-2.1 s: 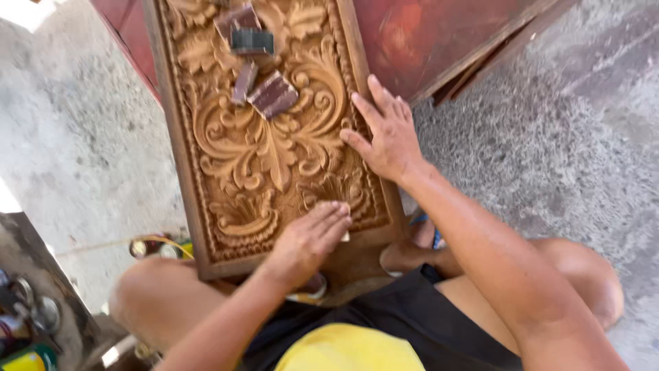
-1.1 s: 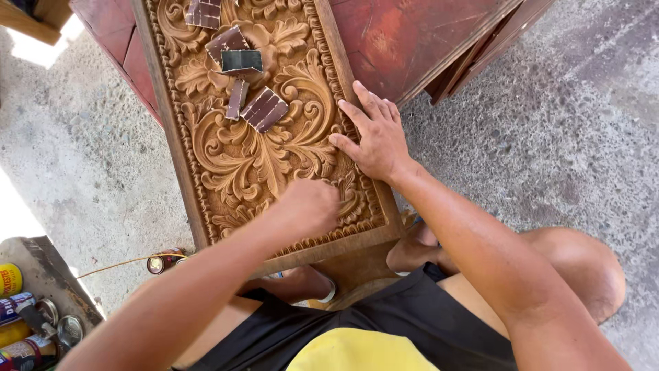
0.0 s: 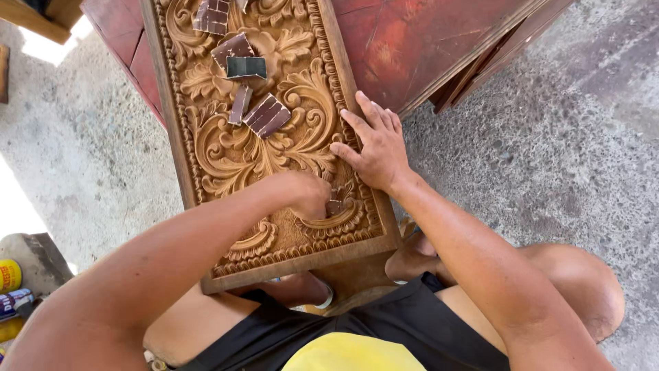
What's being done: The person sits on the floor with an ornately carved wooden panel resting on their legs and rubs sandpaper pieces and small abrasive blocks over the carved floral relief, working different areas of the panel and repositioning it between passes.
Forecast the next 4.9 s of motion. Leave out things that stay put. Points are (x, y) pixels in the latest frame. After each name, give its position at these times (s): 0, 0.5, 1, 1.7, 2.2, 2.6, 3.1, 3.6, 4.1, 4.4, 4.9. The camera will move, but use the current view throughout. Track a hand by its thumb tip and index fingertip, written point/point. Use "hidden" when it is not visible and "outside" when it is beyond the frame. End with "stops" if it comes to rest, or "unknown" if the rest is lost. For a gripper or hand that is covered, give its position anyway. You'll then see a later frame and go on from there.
folded maroon sandpaper piece with white backing: (335, 206) (333, 205) (337, 206) (352, 220) (350, 223) (334, 228) (349, 196) (339, 199) (219, 177) (222, 227) (250, 231)
left hand: (317, 215)/(314, 214) (327, 221)/(316, 216) (341, 210)/(323, 217) (332, 226)/(332, 215) (330, 230)/(335, 205) (316, 233)/(321, 217) (345, 211)/(319, 214) (333, 213)/(324, 209) (229, 173)/(239, 178) (230, 223)/(238, 223) (258, 228)/(263, 229)
right hand: (334, 147)/(346, 110) (332, 148)/(345, 112) (336, 146)/(349, 111) (334, 149)/(347, 111) (335, 151)/(348, 115) (335, 151)/(347, 115) (333, 151)/(345, 112) (333, 148)/(348, 113) (334, 217)/(312, 212) (331, 205)/(324, 197) (360, 165)/(354, 162)

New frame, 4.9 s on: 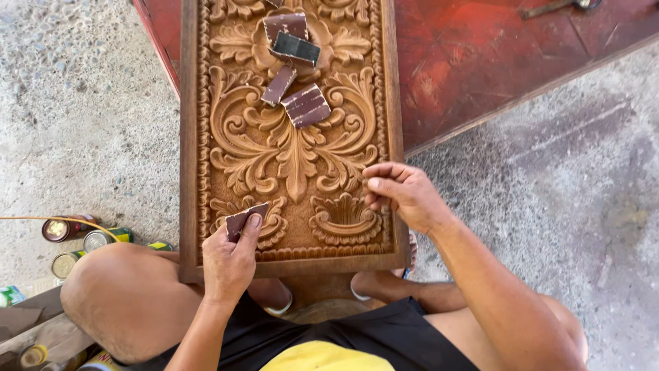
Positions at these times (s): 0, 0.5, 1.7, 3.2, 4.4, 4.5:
folded maroon sandpaper piece with white backing: (245, 220) (234, 219) (313, 250) (354, 209) (359, 220) (346, 227)
left hand: (257, 219)/(258, 221) (248, 218)/(247, 221) (310, 244)/(312, 235) (335, 218)/(328, 214) (339, 233)/(333, 227) (332, 235)/(327, 236)
right hand: (376, 182)/(369, 176) (355, 122)/(351, 109) (360, 149)/(387, 115) stops

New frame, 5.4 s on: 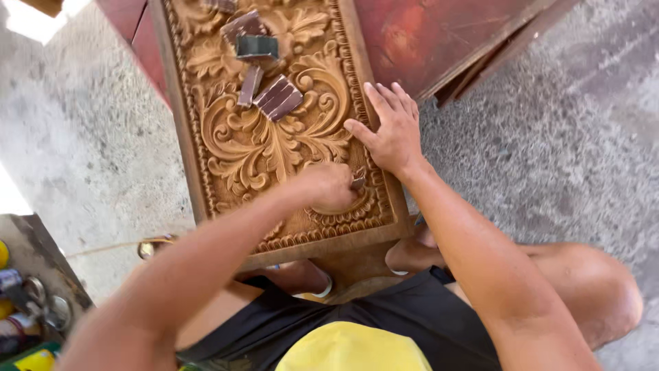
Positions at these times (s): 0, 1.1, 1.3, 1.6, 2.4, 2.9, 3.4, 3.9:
folded maroon sandpaper piece with white backing: (357, 181) (355, 181) (359, 185) (356, 188) (378, 188) (364, 213) (362, 210) (372, 205)
left hand: (350, 203)/(333, 204) (352, 195)/(340, 196) (342, 201)/(338, 199) (345, 201)/(336, 200) (240, 156)/(214, 133) (260, 176)/(228, 146) stops
right hand: (345, 121)/(369, 78) (344, 122)/(370, 80) (342, 121)/(368, 77) (344, 121)/(369, 79) (375, 202)/(369, 193) (384, 216)/(358, 205) (377, 216)/(360, 200) (390, 212)/(366, 200)

